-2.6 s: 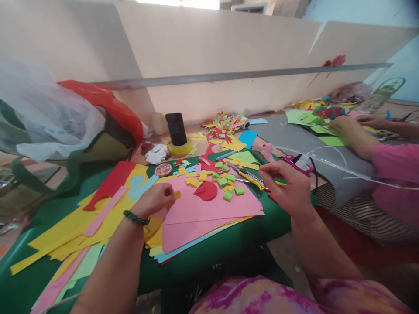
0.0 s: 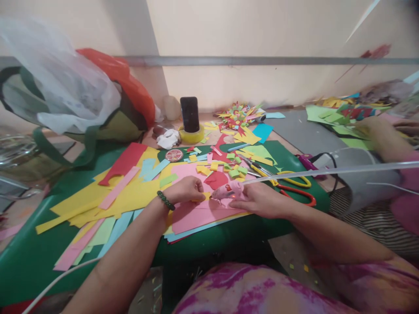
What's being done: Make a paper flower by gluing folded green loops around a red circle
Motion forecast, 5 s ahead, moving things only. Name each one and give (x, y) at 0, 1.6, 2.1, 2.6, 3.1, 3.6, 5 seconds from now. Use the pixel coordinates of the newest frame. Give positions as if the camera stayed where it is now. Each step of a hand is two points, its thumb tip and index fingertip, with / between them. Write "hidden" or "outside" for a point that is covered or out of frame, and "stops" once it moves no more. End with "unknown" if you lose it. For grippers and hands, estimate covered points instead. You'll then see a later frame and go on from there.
pink hot glue gun: (229, 191) (288, 137) (281, 143) (284, 145) stops
small yellow paper strip: (206, 196) (196, 174) (197, 169) (217, 181) (221, 184) (221, 184) (236, 168)
left hand: (202, 199)/(201, 196) (201, 173)/(193, 177) (201, 169)/(192, 170) (218, 180)/(211, 185) (221, 188)/(217, 193) (221, 188)/(218, 195) (168, 176)/(166, 173)
right hand: (227, 202)/(251, 203) (283, 137)/(284, 151) (281, 160)/(289, 163) (223, 192)/(217, 193) (221, 180)/(227, 184) (221, 182)/(229, 182) (237, 169)/(239, 165)

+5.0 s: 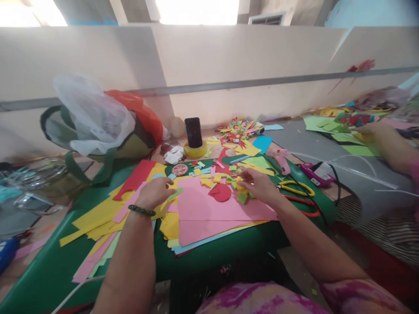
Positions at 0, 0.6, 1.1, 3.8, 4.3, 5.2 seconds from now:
pink hot glue gun: (280, 158) (280, 158) (280, 158) hidden (294, 144) (283, 158)
small green paper strip: (174, 194) (180, 188) (217, 194) (210, 211) (207, 188) (223, 190)
left hand: (176, 189)/(174, 186) (184, 188)/(174, 190) (216, 193)/(209, 193) (208, 209)/(203, 211) (208, 188)/(201, 189) (224, 191)/(213, 192)
right hand: (240, 181)/(241, 177) (279, 180)/(278, 182) (226, 198)/(228, 192) unknown

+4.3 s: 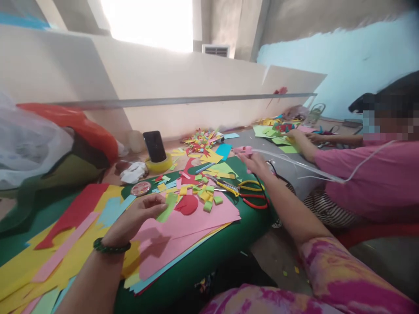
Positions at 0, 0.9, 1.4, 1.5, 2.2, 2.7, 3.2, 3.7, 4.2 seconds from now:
pink hot glue gun: (244, 152) (238, 164) stops
small green paper strip: (168, 207) (184, 205) (187, 205) (189, 206) (189, 209) (191, 211) (192, 208) (218, 194) hidden
left hand: (170, 206)/(163, 209) (185, 206)/(176, 209) (188, 207)/(186, 212) (189, 209)/(187, 213) (189, 210)/(189, 216) (188, 213)/(187, 222) (190, 214)/(190, 217) (109, 186)/(105, 183) (129, 243)/(125, 232)
right hand: (238, 154)/(241, 163) (192, 215)/(186, 217) (187, 206)/(196, 208) (187, 206)/(197, 207) (188, 207)/(196, 203) (189, 209)/(193, 198) (189, 212)/(192, 197) (214, 197)/(218, 185) (209, 194)/(207, 186)

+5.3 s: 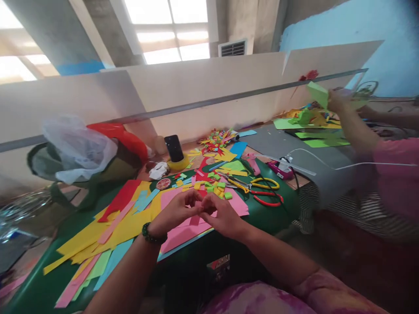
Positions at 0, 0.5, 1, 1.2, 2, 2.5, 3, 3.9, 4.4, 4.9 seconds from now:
pink hot glue gun: (251, 160) (251, 160) (257, 147) (248, 160) (219, 207) (214, 211) (213, 207) (212, 209) (262, 148) (256, 154)
small pink paper strip: (198, 205) (188, 195) (187, 198) (187, 199) (194, 220) (193, 221) (193, 221) (192, 222) (185, 205) (177, 189)
left hand: (207, 208)/(202, 204) (194, 191)/(188, 197) (192, 197)/(186, 205) (192, 198)/(187, 206) (193, 221)/(189, 221) (192, 222)/(188, 221) (191, 222)/(188, 221) (192, 222)/(188, 221) (189, 206)/(179, 212) (183, 189)/(178, 192)
right hand: (197, 212)/(202, 209) (248, 171)/(254, 169) (249, 153)/(253, 159) (236, 172)/(245, 178) (215, 217)/(238, 221) (209, 218)/(231, 222) (210, 217)/(231, 215) (209, 219)/(232, 215) (254, 155)/(259, 161) unknown

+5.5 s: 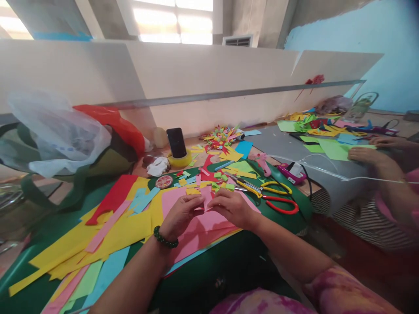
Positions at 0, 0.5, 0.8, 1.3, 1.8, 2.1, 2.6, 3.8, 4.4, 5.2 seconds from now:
red paper circle: (207, 201) (207, 201) (207, 201) (207, 201) (207, 201) (207, 201) (207, 201) (188, 187) (219, 176) (184, 188)
left hand: (207, 197)/(202, 206) (211, 201)/(213, 205) (212, 201)/(215, 207) (212, 202)/(216, 206) (216, 210)/(216, 204) (207, 200)/(202, 200) (205, 194)/(199, 193) (193, 190)/(185, 193) (182, 177)/(177, 179) (182, 184)/(185, 180)
right hand: (209, 206)/(206, 209) (208, 201)/(219, 200) (208, 201)/(220, 200) (208, 201)/(218, 198) (211, 201)/(214, 190) (218, 194)/(222, 180) (268, 224)/(268, 224) (266, 237)/(263, 240) (229, 174)/(223, 167) (190, 179)/(188, 173)

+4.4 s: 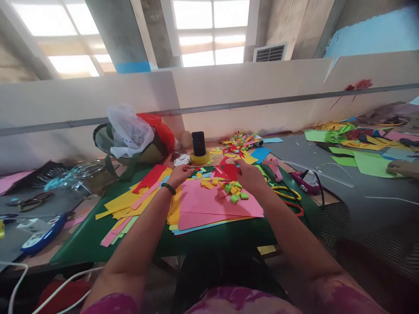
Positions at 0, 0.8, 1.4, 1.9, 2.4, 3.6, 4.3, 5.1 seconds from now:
pink hot glue gun: (272, 165) (272, 165) (272, 165) (272, 165) (272, 165) hidden (226, 202) (226, 199)
red paper circle: (228, 172) (198, 177) (197, 182) (203, 199) (205, 199) (207, 204) stops
left hand: (199, 168)/(195, 169) (198, 171)/(200, 171) (200, 177)/(200, 180) (199, 186)/(201, 186) (208, 209)/(207, 206) (206, 207)/(211, 206) stops
right hand: (237, 171)/(233, 164) (204, 171)/(204, 166) (200, 177)/(202, 169) (209, 192)/(202, 185) (247, 191)/(248, 189) unknown

